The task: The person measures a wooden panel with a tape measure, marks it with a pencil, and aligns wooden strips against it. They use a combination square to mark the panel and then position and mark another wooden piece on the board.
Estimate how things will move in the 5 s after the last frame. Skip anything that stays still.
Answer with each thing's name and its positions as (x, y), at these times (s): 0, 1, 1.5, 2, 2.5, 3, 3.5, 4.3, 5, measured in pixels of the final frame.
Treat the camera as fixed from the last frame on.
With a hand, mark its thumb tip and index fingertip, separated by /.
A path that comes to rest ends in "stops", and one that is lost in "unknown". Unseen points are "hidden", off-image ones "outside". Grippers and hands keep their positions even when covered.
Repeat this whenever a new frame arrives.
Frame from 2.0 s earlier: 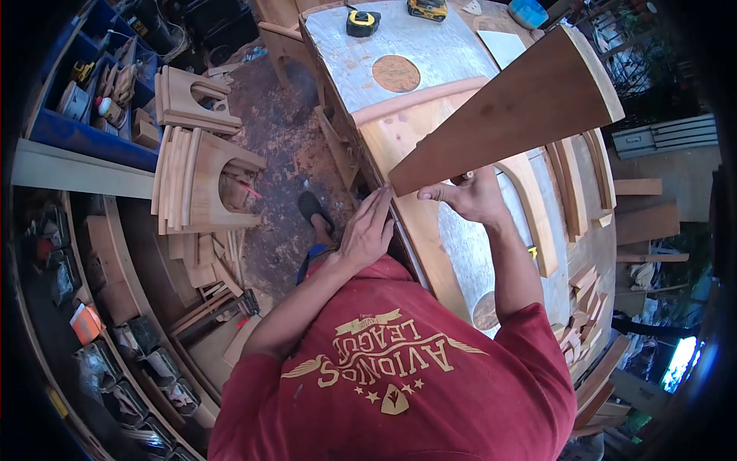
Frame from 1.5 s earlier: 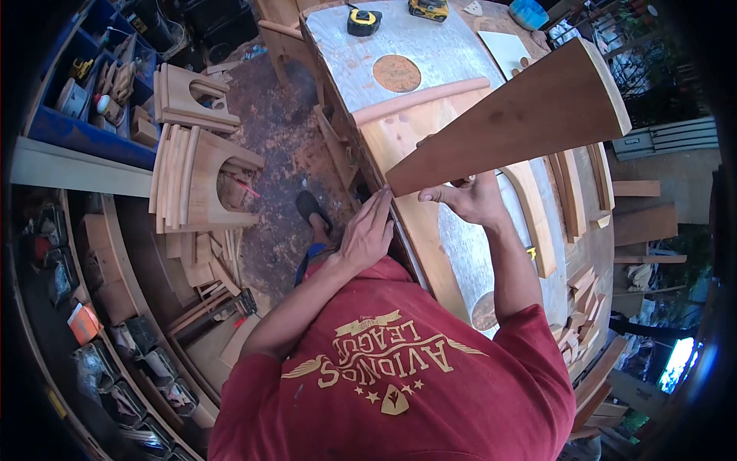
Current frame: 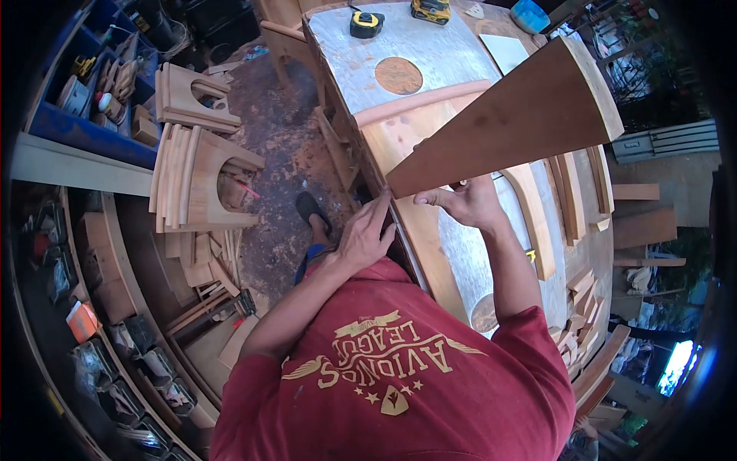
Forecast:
long wooden strip: (507, 118) (492, 112) (400, 98) (368, 96) (452, 109) (292, 155) (273, 184) (279, 174) (284, 171)
pencil: hidden hidden hidden (493, 189) (463, 197) (450, 200) (449, 212) (452, 212) (461, 215)
left hand: (392, 227)/(385, 188) (401, 200)/(393, 161) (405, 196)/(401, 180) (407, 196)/(402, 176) (407, 198)/(393, 170) (386, 203)/(389, 187) (370, 209)/(389, 195) (375, 208)/(395, 196) (374, 205)/(395, 192)
right hand: (414, 201)/(421, 174) (419, 200)/(426, 168) (450, 187)/(455, 150) (504, 170)/(470, 184) (445, 183)/(440, 189) (437, 187)/(436, 187) (439, 200)/(439, 198) (443, 204)/(443, 201) (451, 210)/(449, 204)

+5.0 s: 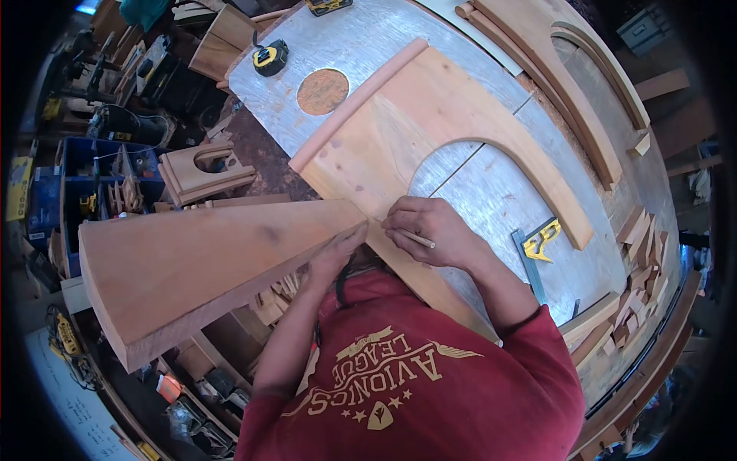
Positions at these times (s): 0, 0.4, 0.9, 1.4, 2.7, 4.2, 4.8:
long wooden strip: (236, 257) (232, 257) (231, 217) (573, 221) (580, 343) stops
wooden panel with arched cutout: (407, 127) (407, 127) (407, 127) (407, 127) (351, 100) (373, 138) (384, 101)
pencil: (411, 236) (394, 232) (437, 265) hidden hidden (417, 397) (316, 315)
left hand: (347, 237)/(359, 219) (349, 237)/(361, 219) (369, 239)/(359, 216) (442, 340)/(470, 304) (302, 302)/(326, 299) (247, 277)/(260, 263) (238, 186)/(230, 163)
right hand: (395, 236)/(392, 230) (384, 230)/(381, 223) (409, 252)/(408, 233) (532, 327)/(560, 319) (566, 278)/(546, 268) (403, 384)/(409, 382) (292, 315)/(299, 309)

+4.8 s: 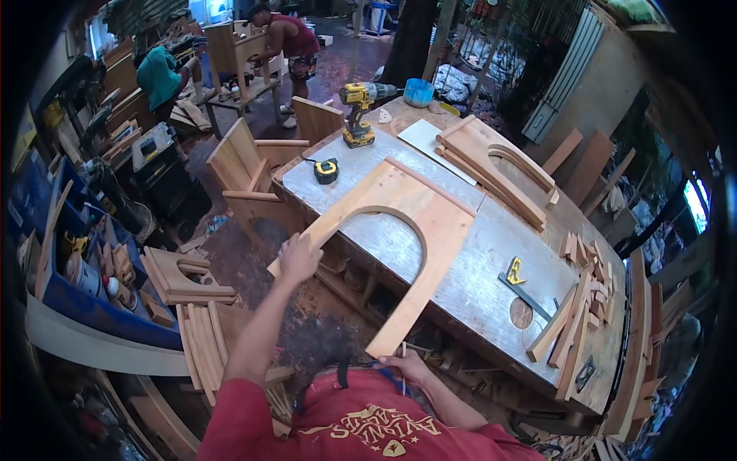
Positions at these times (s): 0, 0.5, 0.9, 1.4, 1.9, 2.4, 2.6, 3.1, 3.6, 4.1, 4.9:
wooden panel with arched cutout: (415, 205) (417, 198) (427, 212) (440, 220) (443, 218) (442, 217) (442, 217) (442, 217) (441, 218) (439, 230) (460, 246)
pencil: (403, 350) (392, 341) (470, 345) hidden hidden hidden hidden hidden (491, 245) (488, 264) (480, 299)
yellow combination square: (516, 281) (516, 281) (516, 281) (516, 281) (510, 277) (496, 272) (424, 281) (435, 249) (418, 272) (400, 280) (402, 250)
left hand: (324, 254)/(311, 237) (396, 316)/(387, 286) (367, 315)/(370, 286) (349, 293)/(361, 262) (366, 288)/(361, 263) (404, 311)/(404, 295) (428, 298)/(428, 294) (415, 255)/(422, 256) (393, 279)/(396, 279) (369, 287)/(376, 290) (372, 252)/(376, 259)
right hand: (381, 358)/(380, 357) (378, 357)/(386, 347) (457, 348)/(462, 344) (522, 312)/(529, 300) (517, 303)/(521, 299) (490, 299)/(497, 288) (432, 320)/(437, 306) (489, 276)/(479, 279) (489, 244)/(488, 249) (477, 274)/(483, 279) (471, 303)/(481, 309)

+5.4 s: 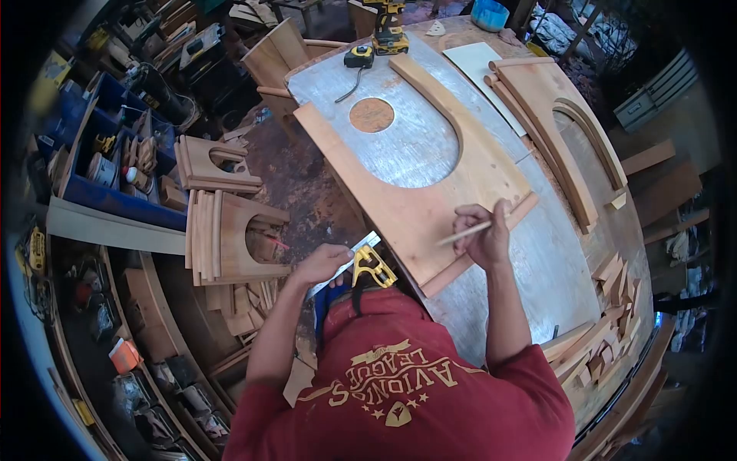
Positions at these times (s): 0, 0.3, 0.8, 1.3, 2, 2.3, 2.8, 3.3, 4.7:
long wooden strip: (576, 347) (576, 347) (576, 347) (576, 347) (576, 347) (576, 347) (576, 347) (567, 361) (403, 201)
pencil: (466, 233) (450, 198) (425, 206) (422, 205) (458, 233) (500, 276) hidden hidden (445, 238)
yellow combination square: (364, 263) (368, 252) (369, 248) (370, 250) (370, 241) (466, 202) (513, 277) (529, 282) (529, 282)
left hand: (352, 253)/(353, 266) (357, 242)/(359, 254) (360, 237)/(360, 251) (360, 236)/(359, 253) (357, 228)/(362, 242) (451, 204)/(463, 209) (487, 284)/(489, 269) outside (382, 179)/(365, 137)
right hand: (501, 200)/(460, 215) (422, 205)/(425, 202) (402, 217)/(409, 212) (402, 216)/(409, 215) (472, 219)/(464, 225) (483, 274)/(481, 271) (483, 311)/(493, 309) (544, 361)/(555, 373) (418, 256)/(439, 244)

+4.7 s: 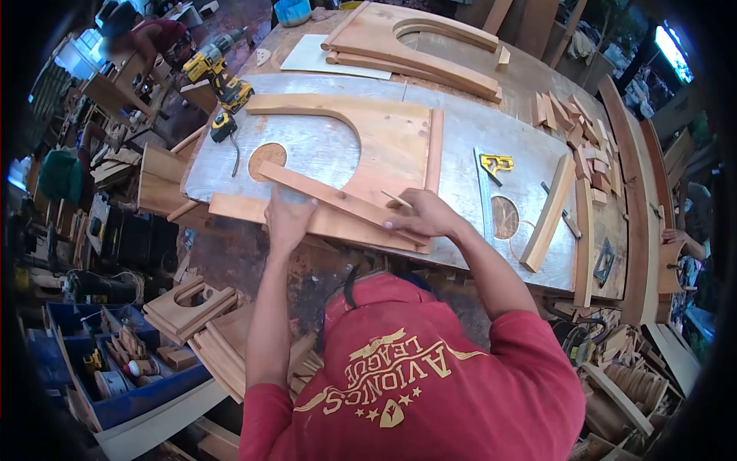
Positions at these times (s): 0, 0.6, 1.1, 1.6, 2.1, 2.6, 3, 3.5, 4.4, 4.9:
pencil: (397, 199) (428, 231) (428, 233) (428, 238) stops
left hand: (314, 200)/(274, 181) (298, 173)/(266, 170) (301, 185)/(277, 160) (312, 201)/(320, 186) (314, 193)/(317, 187) (312, 194)/(316, 187) (314, 193)/(316, 187) (310, 197)/(314, 189) (310, 203)/(312, 197) (312, 205)/(313, 197)
right hand: (390, 230)/(397, 207) (426, 247)/(421, 232) (422, 253)/(421, 233) stops

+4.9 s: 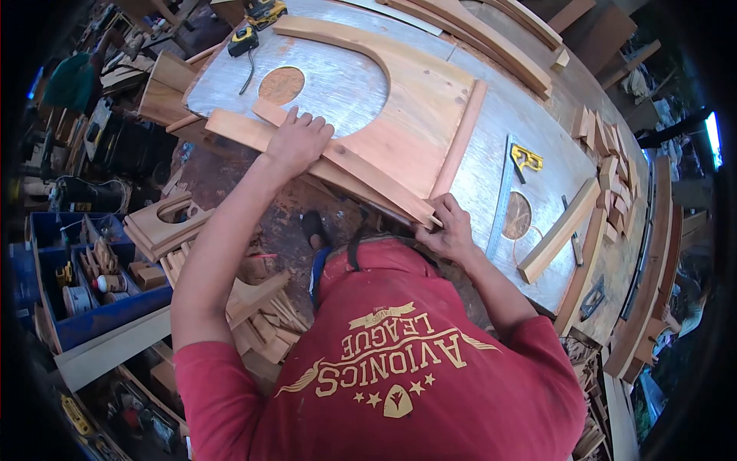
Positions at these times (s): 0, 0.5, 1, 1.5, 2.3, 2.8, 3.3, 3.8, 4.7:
left hand: (318, 142)/(322, 134) (317, 141)/(320, 134) (316, 141)/(321, 133) (329, 170)/(331, 126) (343, 164)/(336, 139) (304, 146)/(322, 134) (308, 143)/(317, 140) stops

